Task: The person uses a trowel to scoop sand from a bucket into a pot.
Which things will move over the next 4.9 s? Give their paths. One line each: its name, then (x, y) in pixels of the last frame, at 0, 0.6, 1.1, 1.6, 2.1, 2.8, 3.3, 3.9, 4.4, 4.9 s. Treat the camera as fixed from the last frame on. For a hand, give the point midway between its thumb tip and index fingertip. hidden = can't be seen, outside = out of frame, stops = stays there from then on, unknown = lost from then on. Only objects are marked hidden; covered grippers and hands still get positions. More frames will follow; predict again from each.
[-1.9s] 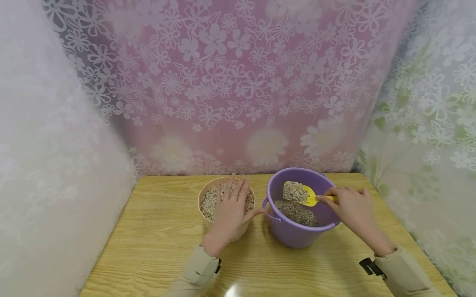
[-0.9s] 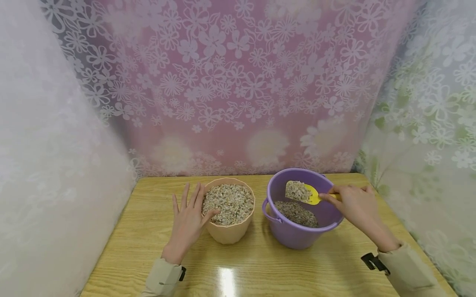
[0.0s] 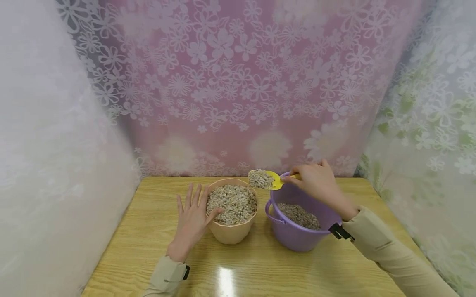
yellow plastic trowel with blue grip: (277, 181) (245, 190) (233, 189) (242, 186) (251, 183) (261, 191) (264, 169) (308, 177) (312, 197) (305, 200)
right hand: (289, 181) (257, 187) (247, 187) unknown

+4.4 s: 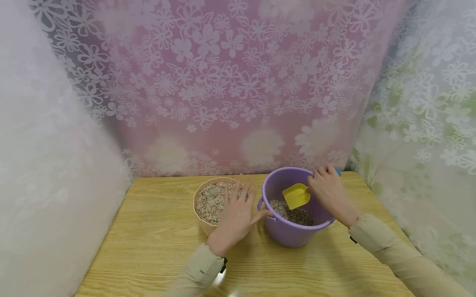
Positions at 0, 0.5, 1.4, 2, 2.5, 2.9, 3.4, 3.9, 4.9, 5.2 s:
yellow plastic trowel with blue grip: (303, 193) (297, 197) (292, 201) (289, 208) (289, 212) (292, 209) (297, 202) (303, 199) stops
left hand: (268, 196) (281, 199) (281, 200) unknown
right hand: (316, 188) (311, 184) (305, 187) (300, 200) (297, 207) (301, 205) (309, 202) (316, 200) stops

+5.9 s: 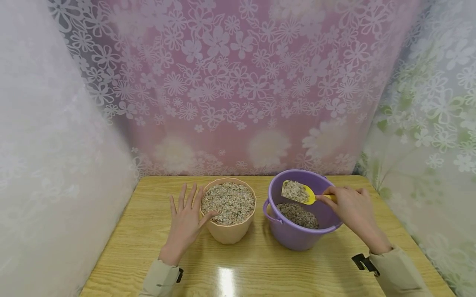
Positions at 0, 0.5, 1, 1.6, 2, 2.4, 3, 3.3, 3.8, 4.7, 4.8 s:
yellow plastic trowel with blue grip: (309, 196) (297, 188) (261, 187) (244, 193) (243, 196) (245, 196) (245, 181) (244, 175) (256, 164) (313, 189) (312, 194)
right hand: (323, 198) (309, 189) (275, 186) (256, 192) stops

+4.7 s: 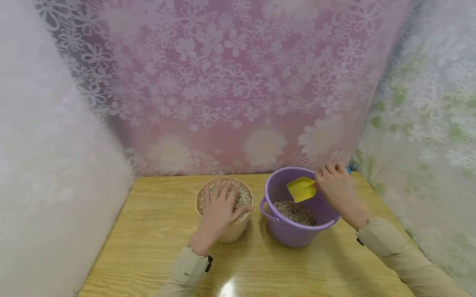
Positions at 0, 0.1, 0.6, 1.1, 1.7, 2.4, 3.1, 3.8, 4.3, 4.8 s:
yellow plastic trowel with blue grip: (309, 186) (308, 191) (303, 200) (294, 201) (289, 207) (293, 213) (296, 201) (303, 196) stops
left hand: (250, 193) (262, 194) (282, 197) (282, 196) unknown
right hand: (323, 182) (322, 183) (313, 186) (306, 189) (297, 195) (301, 207) (307, 199) (317, 197) (319, 199) (321, 199)

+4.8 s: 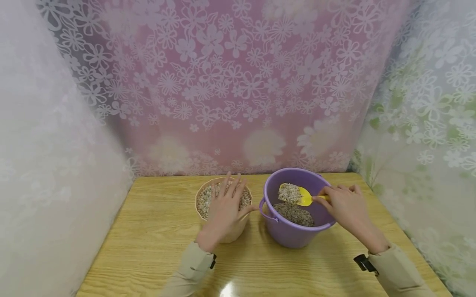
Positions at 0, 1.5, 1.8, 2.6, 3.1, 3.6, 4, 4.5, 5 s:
yellow plastic trowel with blue grip: (306, 197) (286, 184) (260, 183) (230, 193) (228, 185) (238, 182) (244, 192) (247, 191) (244, 170)
left hand: (257, 192) (213, 199) stops
right hand: (320, 200) (300, 185) (274, 182) (242, 190) (240, 184) (250, 183) (257, 193) (259, 188) (263, 162)

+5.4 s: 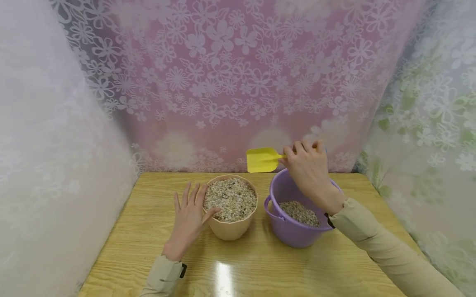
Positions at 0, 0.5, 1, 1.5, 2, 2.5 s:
yellow plastic trowel with blue grip: (272, 158) (309, 173) (303, 197) (297, 205) (300, 211) (299, 211)
left hand: (219, 196) (247, 189) (289, 196) stops
right hand: (289, 158) (326, 176) (318, 199) (311, 203) (314, 210) (309, 206)

